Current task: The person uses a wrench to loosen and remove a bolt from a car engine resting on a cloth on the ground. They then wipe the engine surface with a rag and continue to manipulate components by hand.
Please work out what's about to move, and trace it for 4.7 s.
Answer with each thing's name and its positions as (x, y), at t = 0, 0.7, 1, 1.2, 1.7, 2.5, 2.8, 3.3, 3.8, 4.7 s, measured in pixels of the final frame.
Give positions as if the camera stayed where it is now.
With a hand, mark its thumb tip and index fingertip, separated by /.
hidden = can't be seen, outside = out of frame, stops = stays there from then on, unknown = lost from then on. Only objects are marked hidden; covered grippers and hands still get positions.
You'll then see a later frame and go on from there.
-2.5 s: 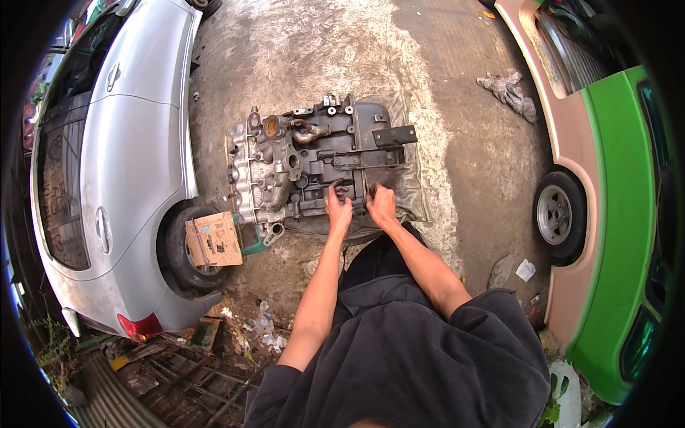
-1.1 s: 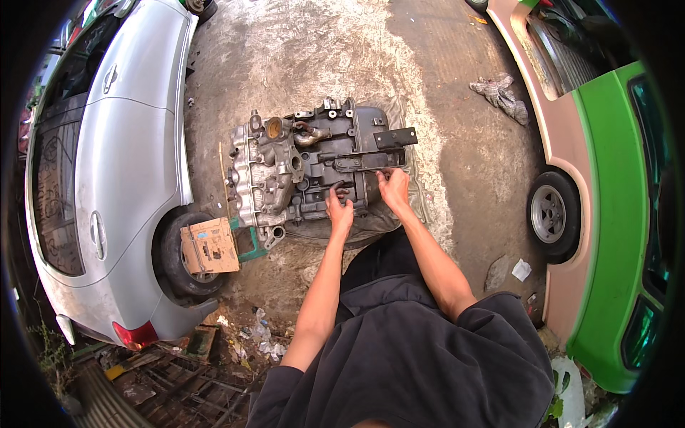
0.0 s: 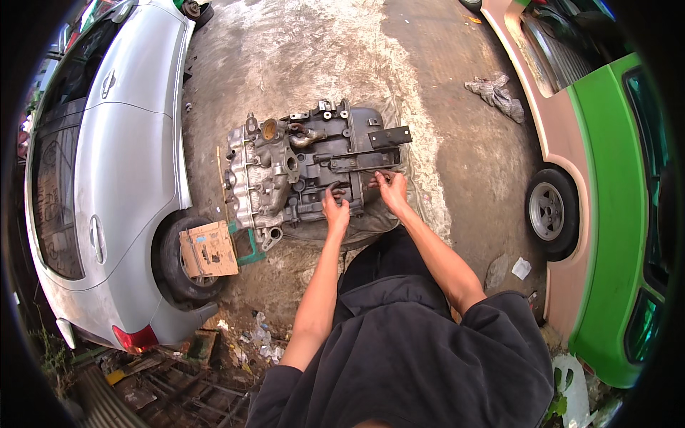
small metal wrench: (377, 179) (364, 190) (363, 186) (364, 185) (377, 189) (385, 193) (368, 192) (376, 190) (389, 187) (375, 189)
left hand: (341, 202)/(336, 184) (342, 201)/(336, 184) (343, 201)/(336, 184) (345, 199)/(338, 183) (341, 205)/(338, 198) (377, 196)/(372, 200) (372, 190)/(367, 185) (382, 191)/(370, 184) (387, 180)/(376, 188) (372, 199)/(372, 187)
right hand: (376, 171)/(374, 174) (369, 198)/(368, 192) (367, 195)/(371, 192) (368, 193)/(372, 191) (383, 198)/(383, 195) (391, 192)/(390, 192) (352, 148)/(352, 152) (334, 171)/(330, 176) (333, 175)/(329, 180) (329, 174)/(325, 179)

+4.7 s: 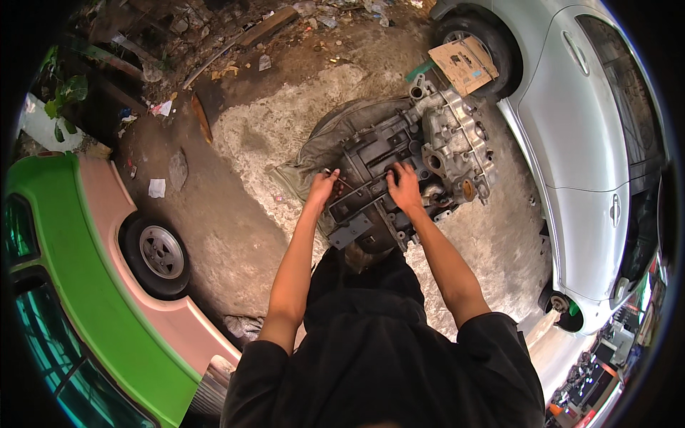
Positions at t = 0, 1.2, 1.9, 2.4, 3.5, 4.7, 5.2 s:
left hand: (337, 167)/(343, 179) (350, 182)/(348, 183) (342, 190)/(344, 189) (343, 189)/(343, 189) (341, 175)/(340, 178) (352, 180)/(347, 183) (353, 182)/(347, 180)
right hand: (390, 173)/(392, 168) (390, 173)/(391, 169) (389, 174)/(392, 168) (389, 173)/(392, 168) (368, 195)/(372, 161) stops

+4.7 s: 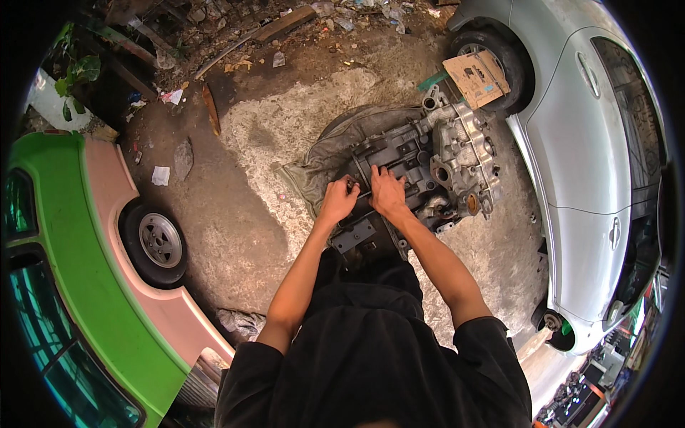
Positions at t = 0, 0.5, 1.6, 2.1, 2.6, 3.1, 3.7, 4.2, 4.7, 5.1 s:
left hand: (358, 185)/(353, 187) (359, 187)/(353, 184) (355, 174)/(352, 179) (363, 180)/(355, 182) (360, 180)/(349, 173) (352, 184)/(351, 184) (352, 164)/(349, 170) (352, 166)/(347, 173) (362, 184)/(350, 174) (356, 180)/(352, 186)

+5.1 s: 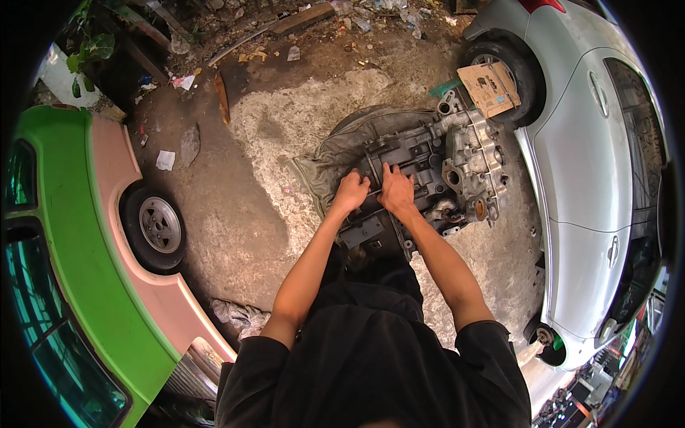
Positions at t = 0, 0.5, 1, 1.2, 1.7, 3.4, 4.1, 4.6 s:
left hand: (367, 177)/(362, 183) (369, 183)/(355, 167) (364, 163)/(355, 160) (363, 162)/(350, 162) (366, 165)/(345, 153) (366, 164)/(351, 155) (379, 184)/(369, 165) (367, 183)/(360, 172)

